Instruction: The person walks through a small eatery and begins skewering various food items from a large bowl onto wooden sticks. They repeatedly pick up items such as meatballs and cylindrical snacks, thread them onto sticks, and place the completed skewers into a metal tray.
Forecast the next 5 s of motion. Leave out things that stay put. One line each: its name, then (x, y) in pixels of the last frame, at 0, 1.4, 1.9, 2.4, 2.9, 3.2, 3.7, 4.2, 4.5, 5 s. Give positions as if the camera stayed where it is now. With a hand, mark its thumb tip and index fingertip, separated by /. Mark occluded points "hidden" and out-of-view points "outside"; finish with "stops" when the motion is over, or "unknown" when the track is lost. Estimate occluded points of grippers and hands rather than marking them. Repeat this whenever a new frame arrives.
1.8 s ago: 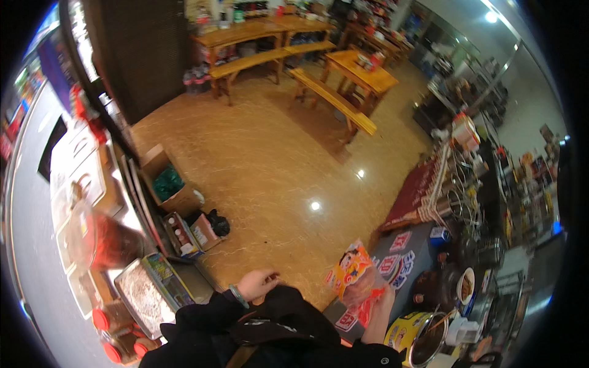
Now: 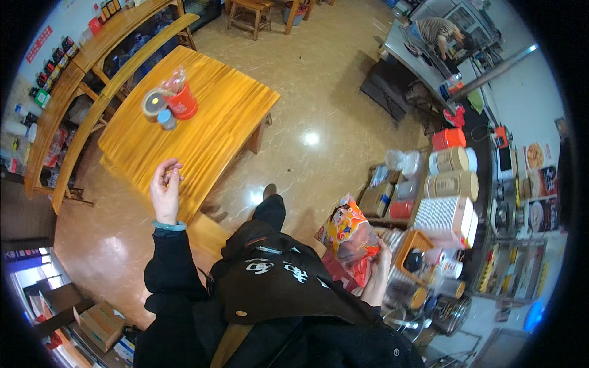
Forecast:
orange plastic food bag: (350, 237) (373, 28) (375, 16) (381, 11) (391, 9) (393, 5) (396, 4) outside outside outside
left hand: (176, 172)/(176, 163) outside outside outside outside outside outside outside outside outside
right hand: (380, 243)/(375, 245) (391, 27)/(390, 27) (385, 16)/(382, 16) (390, 13)/(388, 13) (398, 10)/(397, 10) (400, 8)/(399, 7) (403, 4)/(403, 4) outside outside outside

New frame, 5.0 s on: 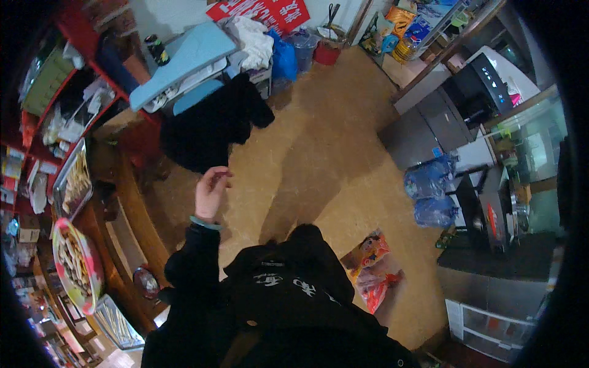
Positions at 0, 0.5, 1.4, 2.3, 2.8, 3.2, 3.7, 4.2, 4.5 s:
orange plastic food bag: (372, 269) (400, 164) (406, 52) (392, 27) (409, 34) (420, 37) (437, 35) (445, 48) (443, 53)
left hand: (225, 178)/(228, 170) (311, 59)/(312, 55) (344, 5)/(342, 4) (340, 0)/outside outside (389, 1)/(389, 1) (422, 28)/(422, 29) (440, 51)/(439, 53) (440, 57)/(439, 60)
right hand: (400, 269)/(396, 270) (419, 162)/(417, 165) (390, 41)/(388, 43) (387, 21)/(386, 23) (420, 34)/(419, 34) (427, 40)/(425, 41) (447, 37)/(446, 38) (452, 41)/(450, 42) (450, 44)/(447, 44)

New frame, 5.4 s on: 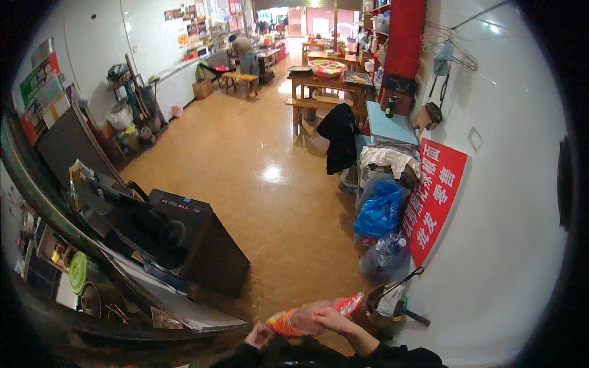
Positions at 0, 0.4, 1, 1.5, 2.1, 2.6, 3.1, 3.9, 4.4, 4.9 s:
orange plastic food bag: (308, 318) (326, 232) (330, 144) (326, 103) (334, 86) (347, 71) (359, 61) (358, 76) (359, 77) (357, 71)
left hand: (259, 323)/(267, 328) (255, 238)/(251, 237) (263, 134)/(260, 134) (252, 113)/(250, 113) (285, 78)/(283, 78) (298, 76)/(298, 76) (311, 80)/(311, 81) (322, 81)/(323, 83) (323, 80)/(323, 82) (312, 80)/(311, 82)
right hand: (311, 318)/(310, 320) (340, 223)/(339, 227) (341, 134)/(340, 135) (336, 94)/(335, 95) (342, 80)/(342, 81) (358, 63)/(358, 65) (365, 53)/(364, 53) (366, 70)/(366, 71) (368, 72)/(371, 70) (338, 70)/(338, 69)

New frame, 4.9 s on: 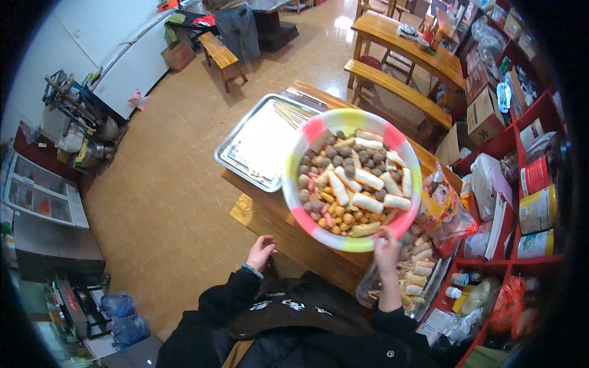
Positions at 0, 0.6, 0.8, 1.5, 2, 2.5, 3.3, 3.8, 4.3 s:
wooden skewer: hidden hidden hidden hidden (285, 141) (263, 152) (328, 222) (266, 160) hidden
left hand: (272, 245)/(272, 239) (191, 180)/(195, 179) (166, 184)/(167, 182) (130, 177)/(129, 174) (170, 174)/(166, 170) (225, 153)/(232, 149) (324, 193)/(328, 201) (265, 156)/(272, 159) (276, 145)/(269, 141)
right hand: (376, 238)/(381, 228) (173, 253)/(170, 239) (174, 264)/(172, 251) (283, 154)/(283, 153) (287, 153)/(293, 153) (259, 161)/(260, 168) (340, 247)/(329, 237) (348, 240)/(334, 236) (303, 263)/(298, 262)

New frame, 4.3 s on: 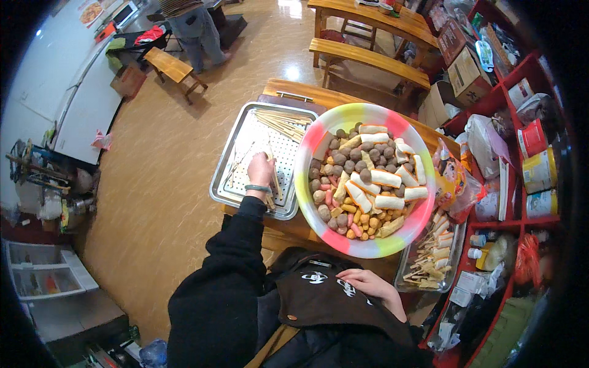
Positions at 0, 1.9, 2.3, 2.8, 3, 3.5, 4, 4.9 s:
wooden skewer: (273, 170) (389, 242) (388, 239) (390, 240) (390, 241) (394, 244) (430, 250) hidden
flat yellow tofu piece: (391, 226) (374, 206) (370, 206) (377, 205) (382, 209) (391, 225) (434, 237) hidden
left hand: (273, 161)/(263, 158) (375, 193)/(381, 197) (369, 192)/(374, 195) (377, 196)/(381, 198) (385, 203)/(388, 205) (393, 219)/(396, 221) (380, 218)/(382, 214) (268, 194)/(263, 195)
right hand: (347, 283)/(340, 281) (397, 269)/(398, 259) (395, 264)/(396, 256) (396, 262)/(398, 254) (395, 260)/(396, 252) (395, 252)/(395, 244) (428, 259)/(432, 251) (379, 238)/(383, 227)

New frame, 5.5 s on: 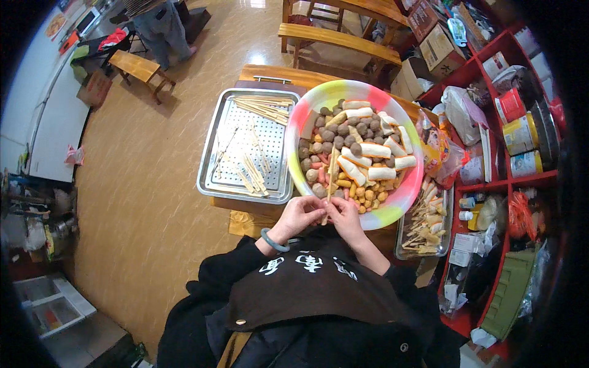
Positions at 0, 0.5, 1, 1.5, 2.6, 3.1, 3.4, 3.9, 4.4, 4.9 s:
wooden skewer: (329, 191) (377, 187) (354, 192) (356, 195) (366, 204) (429, 215) hidden hidden hidden hidden
flat yellow tofu piece: (334, 166) (327, 153) (327, 155) (331, 157) (363, 181) (432, 198) hidden hidden hidden hidden
wooden skewer: hidden hidden hidden hidden hidden hidden (251, 169) (252, 168) (343, 167) (414, 197)
left hand: (322, 210)/(322, 210) (336, 166)/(331, 151) (326, 156)/(337, 153) (330, 152)/(340, 153) (364, 181)/(369, 180) (314, 169)/(318, 165) (257, 178)/(255, 180) (258, 180)/(252, 183) (351, 190)/(348, 193) (358, 181)/(365, 172)
right hand: (328, 203)/(325, 199) (386, 205)/(374, 199) (371, 217)/(367, 207) (370, 218)/(368, 209) (368, 215)/(368, 204) (432, 213)/(431, 211) (432, 202)/(440, 197) (364, 194)/(361, 187) (356, 200)/(354, 192) (409, 213)/(405, 210)

